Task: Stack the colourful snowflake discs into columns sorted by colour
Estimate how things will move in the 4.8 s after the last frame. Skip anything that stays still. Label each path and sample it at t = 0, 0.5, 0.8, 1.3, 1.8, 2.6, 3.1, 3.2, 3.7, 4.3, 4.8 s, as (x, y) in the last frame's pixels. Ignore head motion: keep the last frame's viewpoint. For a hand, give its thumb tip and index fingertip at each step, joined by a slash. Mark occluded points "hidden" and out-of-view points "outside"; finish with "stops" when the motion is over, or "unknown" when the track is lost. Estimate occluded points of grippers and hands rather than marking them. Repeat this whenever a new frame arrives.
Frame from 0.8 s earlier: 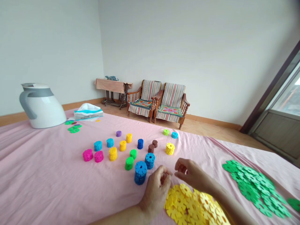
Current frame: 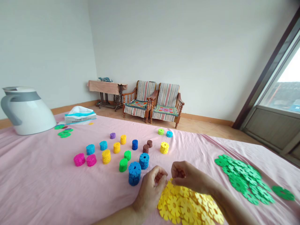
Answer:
yellow snowflake disc: (172, 184) (165, 172) (164, 172) (163, 174) (163, 172) (167, 144) (166, 144) stops
left hand: (167, 176)/(168, 178) (164, 166)/(162, 178) (162, 165)/(162, 176) (161, 165)/(161, 175) (162, 165)/(161, 177) (163, 167)/(163, 177) (163, 168)/(163, 177) stops
right hand: (176, 183)/(177, 181) (166, 181)/(163, 166) (164, 180)/(161, 165) (164, 183)/(161, 168) (164, 180)/(160, 166) (167, 146)/(168, 141) (166, 147)/(166, 142) stops

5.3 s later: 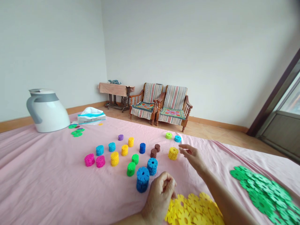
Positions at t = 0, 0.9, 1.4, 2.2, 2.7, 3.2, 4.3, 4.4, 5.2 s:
yellow snowflake disc: hidden hidden hidden hidden hidden (181, 199) (177, 179) stops
yellow snowflake disc: hidden hidden hidden hidden hidden hidden (184, 203) (184, 203) (181, 181)
left hand: (176, 179)/(175, 188) (181, 199)/(184, 203) outside/(189, 216) outside outside (179, 198)/(179, 202) (182, 205)/(188, 194) (182, 205)/(188, 197) (179, 205)/(184, 200)
right hand: (180, 149)/(178, 147) (190, 189)/(187, 193) (191, 190)/(188, 193) (187, 197)/(191, 206) (185, 198)/(188, 206) (187, 196)/(188, 204) (193, 168)/(190, 173) (189, 165)/(186, 171) (187, 188)/(181, 179)

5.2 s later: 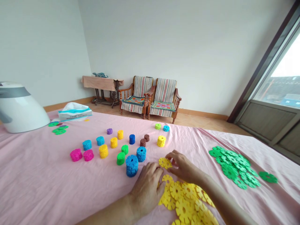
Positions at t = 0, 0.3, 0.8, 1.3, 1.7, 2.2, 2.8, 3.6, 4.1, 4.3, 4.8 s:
yellow snowflake disc: (166, 164) (163, 162) (159, 159) stops
left hand: (163, 183)/(168, 178) (162, 182)/(167, 177) (165, 182)/(166, 171) (163, 177)/(161, 161) (162, 178)/(162, 162) (164, 178)/(163, 170) (163, 178)/(164, 169) stops
right hand: (172, 169)/(167, 162) (168, 165)/(163, 156) (166, 164)/(161, 155) (171, 162)/(165, 155) (171, 162)/(164, 156) (167, 165)/(158, 153) (165, 163)/(157, 153) (163, 163)/(155, 156) stops

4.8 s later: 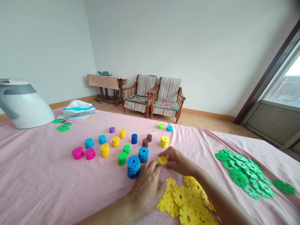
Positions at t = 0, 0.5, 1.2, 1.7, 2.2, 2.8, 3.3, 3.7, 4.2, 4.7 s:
yellow snowflake disc: (171, 184) (171, 184) (171, 184) (171, 184) (170, 185) (162, 168) (163, 166) (164, 157) (163, 158) (163, 159)
left hand: (166, 181)/(166, 170) (166, 182)/(166, 170) (165, 181)/(166, 171) (170, 191)/(168, 190) (166, 189)/(166, 190) (160, 162)/(159, 171) (157, 161)/(157, 167) (175, 206)/(176, 214) (172, 202)/(173, 213) (172, 200)/(175, 208)
right hand: (167, 166)/(160, 157) (168, 166)/(159, 158) (168, 165)/(159, 157) (178, 187)/(174, 179) (176, 190)/(174, 183) (166, 177)/(159, 160) (166, 172)/(162, 158) (165, 162)/(164, 152) (165, 164)/(162, 155) (165, 165)/(162, 155)

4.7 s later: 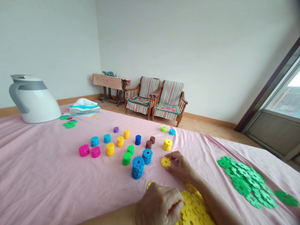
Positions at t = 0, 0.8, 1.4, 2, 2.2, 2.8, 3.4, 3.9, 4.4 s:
yellow snowflake disc: hidden hidden hidden hidden hidden hidden (193, 184) (185, 174) (169, 166)
left hand: (176, 203)/(179, 210) (176, 201)/(178, 209) (176, 202)/(177, 210) (175, 201)/(177, 209) (175, 203)/(176, 210) (175, 202)/(177, 210) (172, 190)/(175, 198) (171, 182)/(173, 183) (168, 167)/(164, 179)
right hand: (168, 167)/(166, 158) (170, 169)/(167, 154) (173, 169)/(168, 156) (167, 169)/(165, 154) (168, 168)/(165, 153) (169, 167)/(165, 154) (185, 173)/(183, 170) (188, 177)/(188, 176) (175, 177)/(165, 158)

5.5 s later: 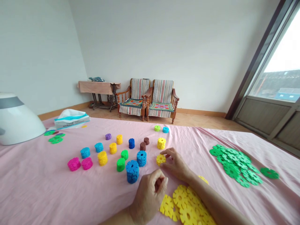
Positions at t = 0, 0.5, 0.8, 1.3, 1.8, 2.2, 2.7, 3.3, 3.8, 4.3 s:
yellow snowflake disc: hidden hidden hidden hidden hidden (181, 193) (165, 176) (158, 167) (159, 167) (161, 169)
left hand: (167, 179)/(163, 189) (168, 185)/(166, 195) (168, 185)/(166, 196) (168, 185)/(166, 196) (167, 185)/(166, 195) (176, 213)/(192, 196) (168, 178)/(173, 175) (158, 166)/(153, 156) (159, 165)/(158, 159) (164, 170)/(161, 174)
right hand: (163, 164)/(161, 155) (163, 165)/(161, 157) (163, 166)/(162, 158) (163, 166)/(162, 158) (166, 157)/(165, 154) (176, 147)/(176, 152) (174, 149)/(174, 154) (160, 177)/(156, 162) (160, 176)/(156, 164) (163, 164)/(166, 174)

